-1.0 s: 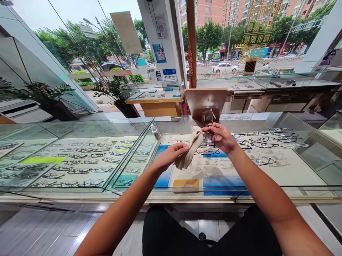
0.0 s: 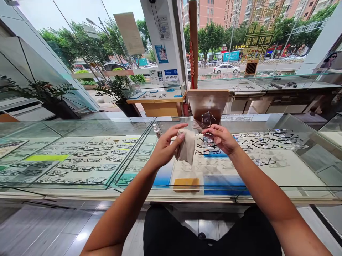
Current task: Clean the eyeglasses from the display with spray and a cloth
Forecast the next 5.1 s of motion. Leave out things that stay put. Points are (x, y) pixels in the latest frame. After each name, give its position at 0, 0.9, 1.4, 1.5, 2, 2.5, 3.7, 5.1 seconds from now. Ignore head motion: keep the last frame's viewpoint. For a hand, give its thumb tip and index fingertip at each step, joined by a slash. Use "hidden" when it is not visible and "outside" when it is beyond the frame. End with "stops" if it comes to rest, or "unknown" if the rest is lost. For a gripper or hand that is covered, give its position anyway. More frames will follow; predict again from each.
black-framed eyeglasses: (207, 129) (216, 95) (211, 101) (211, 100) (215, 88) (216, 87) (213, 88) (209, 100)
beige cleaning cloth: (185, 146) (191, 115) (199, 124) (199, 123) (215, 114) (212, 114) (210, 113) (202, 105)
left hand: (187, 135)/(188, 139) (199, 103)/(193, 112) (197, 123)/(203, 116) (200, 124)/(204, 114) (221, 104)/(216, 110) (212, 106)/(220, 96) (217, 102)/(215, 101) (195, 89)/(202, 103)
right hand: (209, 129)/(209, 131) (213, 95)/(214, 99) (206, 101)/(207, 106) (207, 100)/(208, 104) (213, 89)/(210, 96) (215, 88)/(212, 94) (215, 91)/(211, 96) (210, 98)/(210, 105)

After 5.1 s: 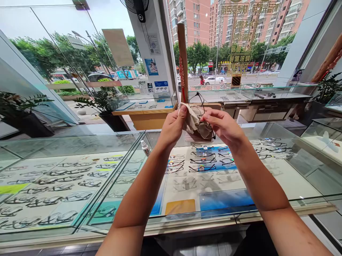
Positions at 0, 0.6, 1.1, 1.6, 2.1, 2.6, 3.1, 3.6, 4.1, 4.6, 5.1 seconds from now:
black-framed eyeglasses: (202, 116) (197, 118) (199, 122) (198, 123) (205, 112) (206, 122) (199, 109) (190, 100) stops
beige cleaning cloth: (194, 121) (191, 121) (191, 121) (190, 123) (170, 125) (178, 123) (170, 120) (159, 114) (158, 115) stops
left hand: (187, 106)/(195, 118) (197, 118)/(194, 113) (190, 109)/(192, 114) (194, 111)/(191, 113) (155, 90)/(166, 107) (202, 131)/(190, 102) (193, 121)/(175, 99) (180, 112)/(162, 96) (182, 111)/(160, 97) (180, 110)/(159, 98) (185, 111)/(163, 97)
right hand: (203, 115)/(204, 121) (199, 120)/(202, 126) (197, 122)/(201, 129) (195, 128)/(199, 133) (207, 114)/(208, 119) (206, 119)/(208, 128) (227, 103)/(231, 110) (225, 104)/(226, 110) (222, 110)/(228, 112) (225, 111)/(227, 113) (221, 109)/(227, 115)

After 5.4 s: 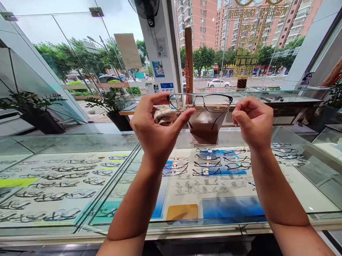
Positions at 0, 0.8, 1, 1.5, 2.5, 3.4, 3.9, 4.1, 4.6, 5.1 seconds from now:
black-framed eyeglasses: (200, 101) (199, 101) (199, 101) (199, 101) (201, 104) (202, 106) (211, 117) (218, 130) (217, 127) (207, 110)
beige cleaning cloth: (165, 115) (166, 116) (166, 116) (166, 115) (168, 119) (168, 119) (179, 121) (185, 126) (184, 125) (175, 125)
left hand: (193, 112)/(172, 97) (193, 113)/(172, 95) (193, 112)/(172, 96) (195, 113)/(173, 95) (199, 118)/(167, 95) (196, 117)/(168, 96) (204, 128)/(186, 102) (209, 136)/(198, 109) (211, 137)/(197, 108) (202, 122)/(172, 101)
right hand: (228, 108)/(237, 117) (230, 106)/(236, 113) (229, 106)/(236, 113) (228, 106)/(231, 112) (226, 108)/(235, 112) (234, 101)/(234, 110) (237, 101)/(223, 106) (220, 120)/(218, 130) (223, 112)/(219, 127) (239, 97)/(225, 102)

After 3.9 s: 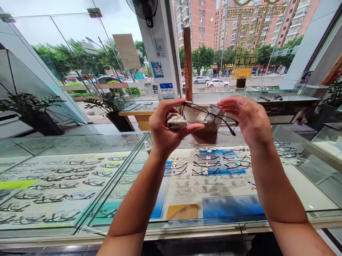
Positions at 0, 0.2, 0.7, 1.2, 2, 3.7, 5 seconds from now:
black-framed eyeglasses: (208, 117) (216, 129) (215, 127) (204, 109) (207, 111) (162, 179) (173, 178)
beige cleaning cloth: (176, 121) (182, 126) (181, 125) (172, 125) (176, 124) (120, 196) (124, 184)
left hand: (202, 128)/(183, 102) (207, 136)/(196, 109) (209, 136)/(194, 108) (200, 121)/(169, 101) (201, 121)/(176, 103) (119, 166)/(114, 172) (121, 226)/(118, 223)
right hand: (234, 100)/(221, 106) (218, 120)/(216, 129) (221, 112)/(217, 127) (237, 96)/(223, 102) (230, 100)/(223, 99) (167, 183)/(166, 184) (174, 184)/(176, 186)

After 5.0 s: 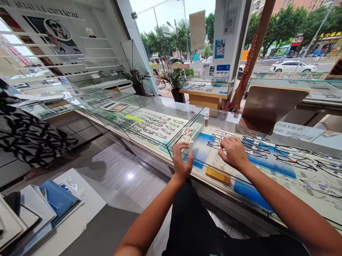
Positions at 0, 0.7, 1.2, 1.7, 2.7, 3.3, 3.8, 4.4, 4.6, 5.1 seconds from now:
white display drawer with glass front: (238, 203) (238, 203) (264, 211) (249, 209) (249, 224) (255, 223) (259, 236) (255, 242) stops
thin rimless eyeglasses: (322, 191) (322, 191) (322, 191) (322, 191) (322, 191) (322, 191) (322, 191) (317, 187) (287, 229) (262, 191)
left hand: (190, 151)/(189, 149) (209, 182)/(209, 186) (209, 180)/(208, 186) (208, 184)/(207, 188) (291, 248)/(299, 215) outside outside outside outside outside
right hand: (221, 147)/(221, 149) (305, 192)/(307, 195) (325, 201)/(328, 205) outside (310, 242)/(304, 241) outside outside outside/(324, 195) (323, 252)/(301, 242) (266, 206)/(266, 193)

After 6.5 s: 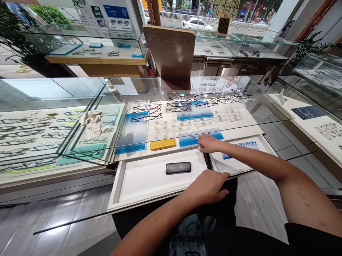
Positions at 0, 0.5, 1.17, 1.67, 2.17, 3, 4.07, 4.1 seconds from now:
white display drawer with glass front: (198, 168) (199, 167) (200, 164) stops
thin metal-framed eyeglasses: hidden (247, 96) (246, 96) (252, 95) (235, 133) (227, 122) (229, 116) (229, 116)
left hand: (228, 193)/(229, 179) (226, 195)/(227, 179) (223, 194)/(228, 176) (224, 193)/(228, 177) (223, 192)/(228, 177) (222, 188)/(226, 174) (220, 194)/(225, 177) (220, 194)/(225, 177)

